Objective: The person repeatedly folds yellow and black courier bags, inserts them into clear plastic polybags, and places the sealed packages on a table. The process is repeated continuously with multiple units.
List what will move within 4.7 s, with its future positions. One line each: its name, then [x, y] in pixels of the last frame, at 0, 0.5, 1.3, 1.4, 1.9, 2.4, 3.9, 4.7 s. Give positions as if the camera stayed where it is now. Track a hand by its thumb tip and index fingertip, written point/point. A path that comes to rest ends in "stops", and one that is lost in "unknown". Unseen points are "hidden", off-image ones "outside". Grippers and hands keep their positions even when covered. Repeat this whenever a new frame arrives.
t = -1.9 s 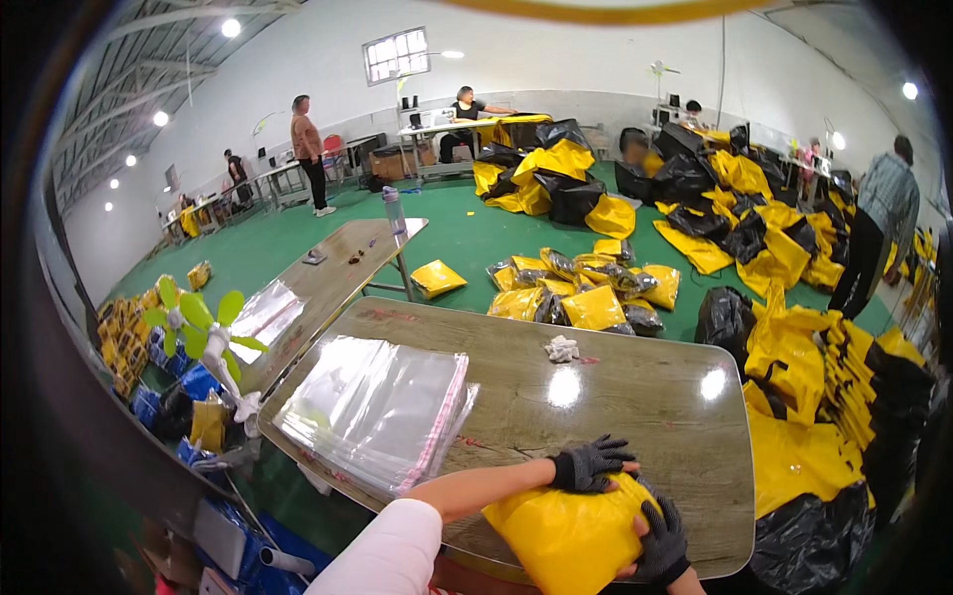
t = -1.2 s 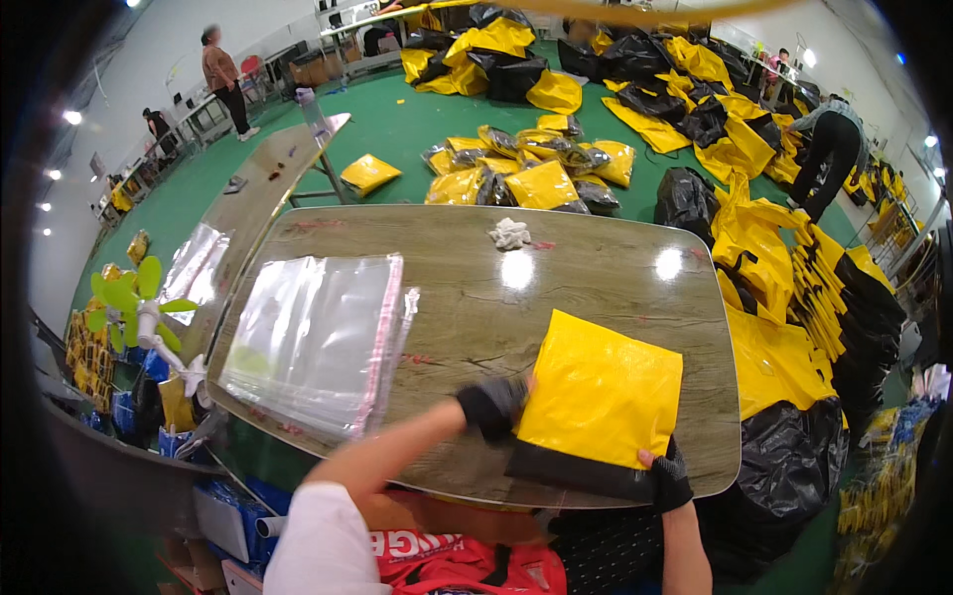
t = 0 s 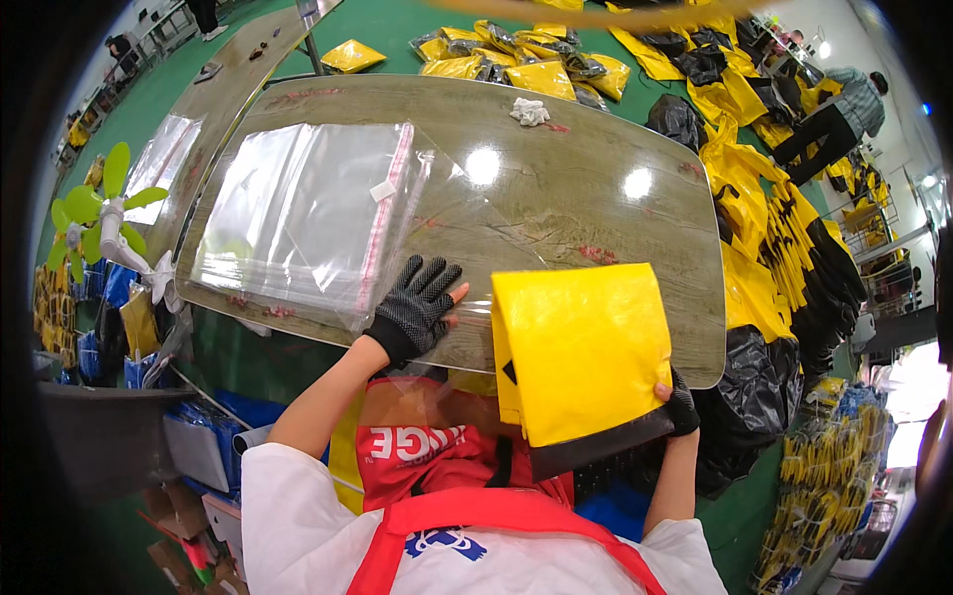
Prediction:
yellow and black courier bag: [584, 364] [585, 378] [521, 386] [459, 405] [440, 412] [429, 413] [496, 436] [465, 431]
clear plastic polybag: [424, 253] [442, 256] [454, 257] [455, 263] [462, 265] [467, 265] [493, 384] [475, 379]
left hand: [455, 323]/[464, 287] [458, 317]/[473, 294] [449, 309]/[468, 287] [443, 341]/[464, 314] [393, 374]/[400, 333] [356, 376]/[365, 354] [437, 445]/[434, 404] [397, 425]/[409, 396]
right hand: [659, 386]/[651, 355] [657, 403]/[646, 373] [591, 425]/[593, 383] [516, 452]/[522, 407] [519, 322]/[514, 326] [524, 378]/[523, 387] [564, 439]/[557, 409] [522, 437]/[516, 418]

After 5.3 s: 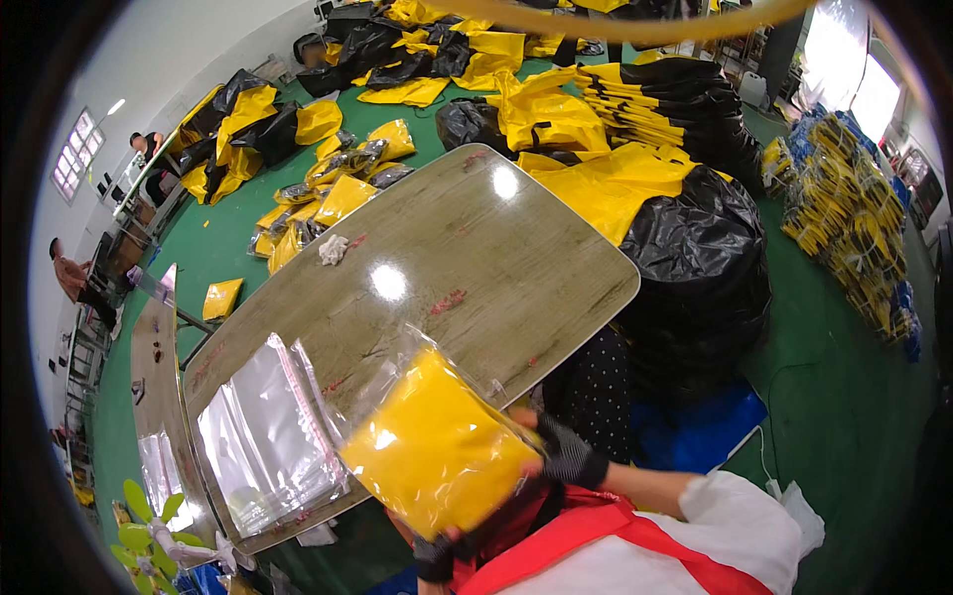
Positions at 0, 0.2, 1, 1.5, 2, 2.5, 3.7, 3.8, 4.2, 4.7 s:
yellow and black courier bag: [442, 454] [403, 379] [436, 346] [433, 356] [480, 445] [499, 447] [472, 490] [472, 496] [419, 496] [321, 184]
clear plastic polybag: [429, 431] [372, 369] [431, 342] [417, 337] [462, 423] [476, 431] [464, 481] [468, 488] [415, 485] [321, 184]
yellow and black courier bag: [663, 208] [663, 208] [663, 208] [663, 208] [663, 208] [663, 208] [663, 208] [663, 208] [660, 210] [637, 191]
left hand: [457, 528]/[442, 499] [472, 466]/[460, 451] [356, 420]/[327, 362] [189, 425]/[218, 408] [290, 410]/[308, 407] [319, 410]/[331, 401] [325, 465]/[333, 431] [385, 438]/[363, 402] [344, 437]/[353, 428] [571, 352]/[575, 331]
right hand: [523, 472]/[510, 416] [476, 404]/[469, 347] [520, 294]/[505, 288] [450, 237]/[433, 219] [405, 312]/[415, 324] [315, 403]/[316, 394] [459, 406]/[430, 385] [448, 455]/[413, 426] [643, 246]/[646, 244] [640, 186]/[635, 181]

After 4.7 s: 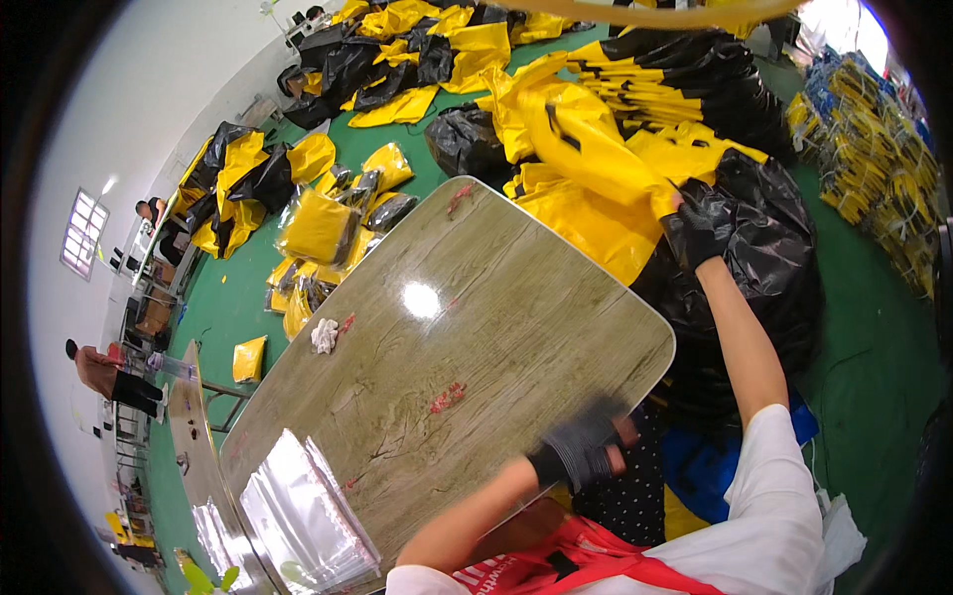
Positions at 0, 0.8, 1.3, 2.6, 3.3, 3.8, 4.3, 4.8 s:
yellow and black courier bag: [663, 201] [625, 376] [438, 461] [448, 528] [475, 505] [460, 447] [443, 462] [459, 477]
left hand: [594, 432]/[599, 404] [483, 399]/[461, 378] [297, 544]/[289, 538] [257, 566]/[242, 552] [492, 540]/[475, 503] [550, 490]/[555, 462] [402, 570]/[386, 556] [353, 568]/[350, 568]
right hand: [666, 203]/[659, 194] outside [497, 427]/[483, 385] [621, 477]/[596, 449] [606, 527]/[596, 520] [475, 408]/[471, 385] [470, 413]/[472, 385] [487, 401]/[509, 383]

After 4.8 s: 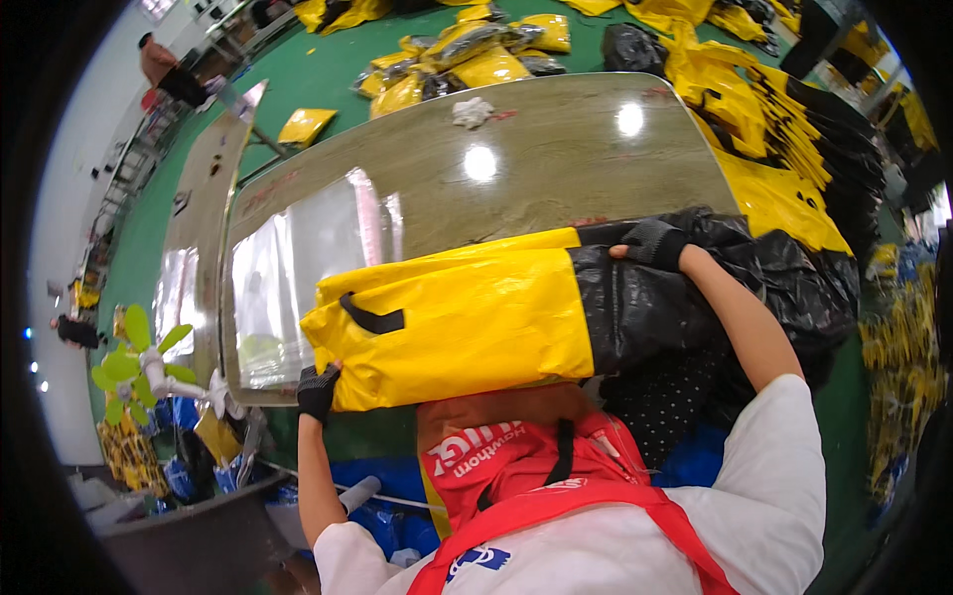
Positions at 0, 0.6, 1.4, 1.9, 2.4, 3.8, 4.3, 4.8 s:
yellow and black courier bag: [551, 309] [557, 306] [487, 314] [447, 311] [503, 330] [583, 321] [613, 228] [590, 256]
left hand: [340, 367]/[331, 368] [424, 301]/[403, 266] [593, 276]/[585, 239] [303, 339]/[300, 339] [375, 418]/[384, 394] [601, 252]/[616, 226] [577, 287]/[543, 251] [477, 122]/[458, 112]
right hand: [612, 256]/[626, 256] [687, 273]/[698, 243] [595, 347]/[586, 311] [471, 348]/[456, 282] [477, 352]/[471, 316] [649, 344]/[643, 302] [670, 260]/[668, 241] [650, 289]/[649, 260]

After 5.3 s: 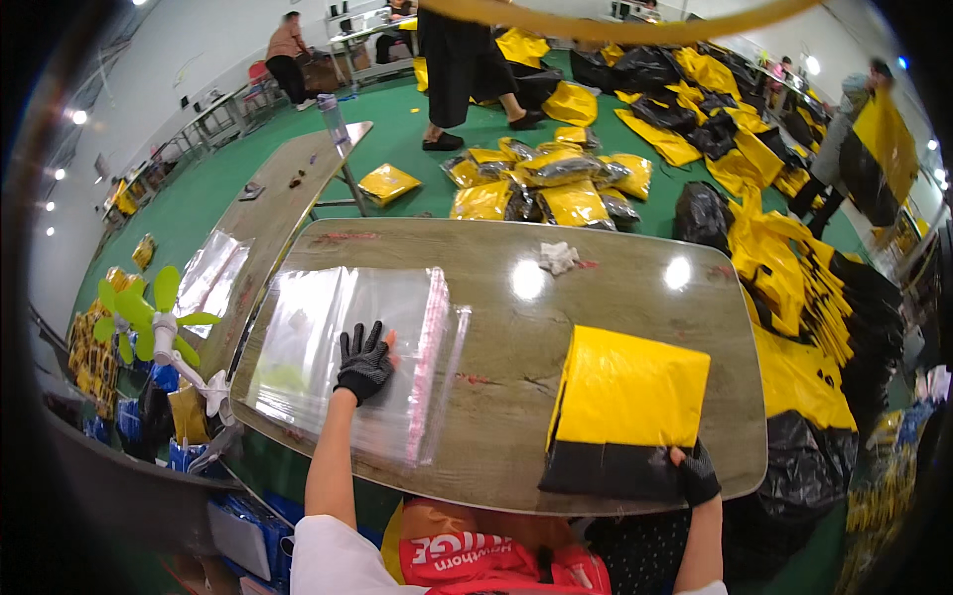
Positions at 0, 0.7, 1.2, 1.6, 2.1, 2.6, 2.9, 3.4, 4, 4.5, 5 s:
yellow and black courier bag: [628, 412] [672, 483] [661, 516] [630, 511] [631, 513] [496, 546] [494, 546] [494, 539] [483, 540] [469, 537] [492, 540]
clear plastic polybag: [350, 357] [547, 457] [549, 479] [547, 491] [532, 497] [541, 502] [527, 494] [524, 463] [508, 467] [481, 459] [472, 463]
clear plastic polybag: hidden [522, 400] [542, 413] stops
left hand: [392, 361]/[387, 336] [527, 477]/[545, 445] [528, 477]/[541, 446] [515, 451]/[529, 432] [505, 455]/[517, 434] [456, 517]/[476, 492] [453, 516]/[467, 492] [448, 515]/[456, 486] [409, 495]/[388, 459] [400, 489]/[380, 451] [426, 502]/[430, 507]
right hand: [672, 451]/[671, 427] [721, 526]/[717, 503] [725, 536]/[724, 507] [693, 529]/[692, 503] [698, 533]/[695, 508] [599, 502]/[600, 498] [543, 455]/[546, 462] [560, 487]/[566, 477] [569, 481]/[568, 480] [554, 498]/[556, 500] [549, 514]/[557, 492]

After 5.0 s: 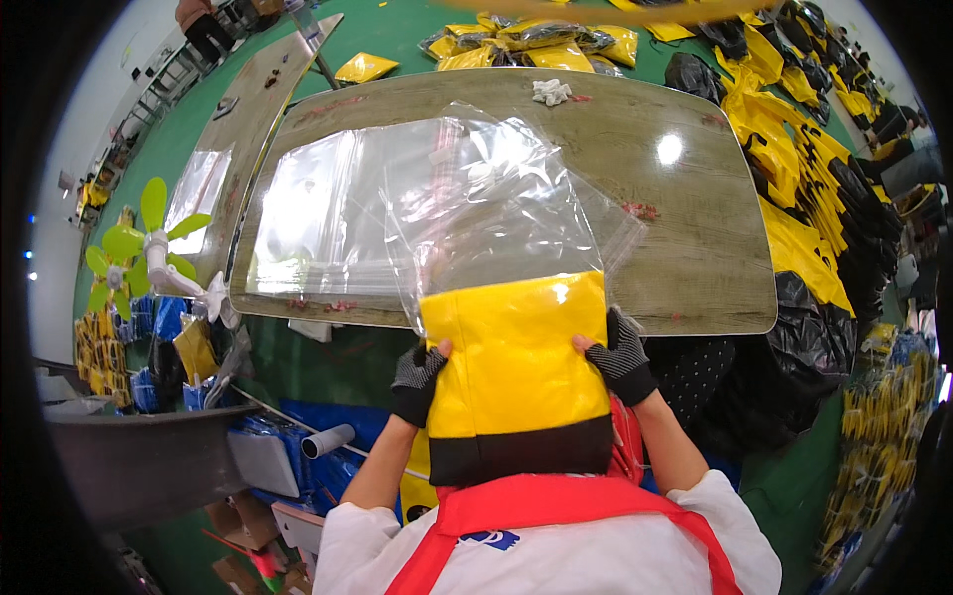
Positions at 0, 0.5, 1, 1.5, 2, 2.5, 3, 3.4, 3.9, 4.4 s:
yellow and black courier bag: [518, 379] [517, 380] [513, 383] [538, 381] [529, 387] [534, 390] [523, 393] [536, 405] [538, 398] [578, 260]
clear plastic polybag: [499, 245] [517, 252] [513, 269] [537, 281] [523, 305] [540, 316] [533, 327] [538, 360] [540, 369] [527, 216]
left hand: [444, 344]/[448, 353] [451, 415]/[458, 397] [422, 348]/[442, 339] [483, 433]/[472, 408] [460, 395]/[465, 364] [484, 416]/[469, 378] [440, 387]/[455, 357] [458, 379]/[464, 353] [461, 432]/[463, 408] [551, 377]/[546, 360]
right hand: [576, 338]/[580, 317] [573, 414]/[595, 359] [581, 457]/[578, 404] [586, 462]/[582, 404] [595, 399]/[591, 368] [602, 412]/[590, 389] [587, 467]/[589, 439] [602, 420]/[603, 383] [597, 472]/[599, 407] [638, 356]/[677, 289]

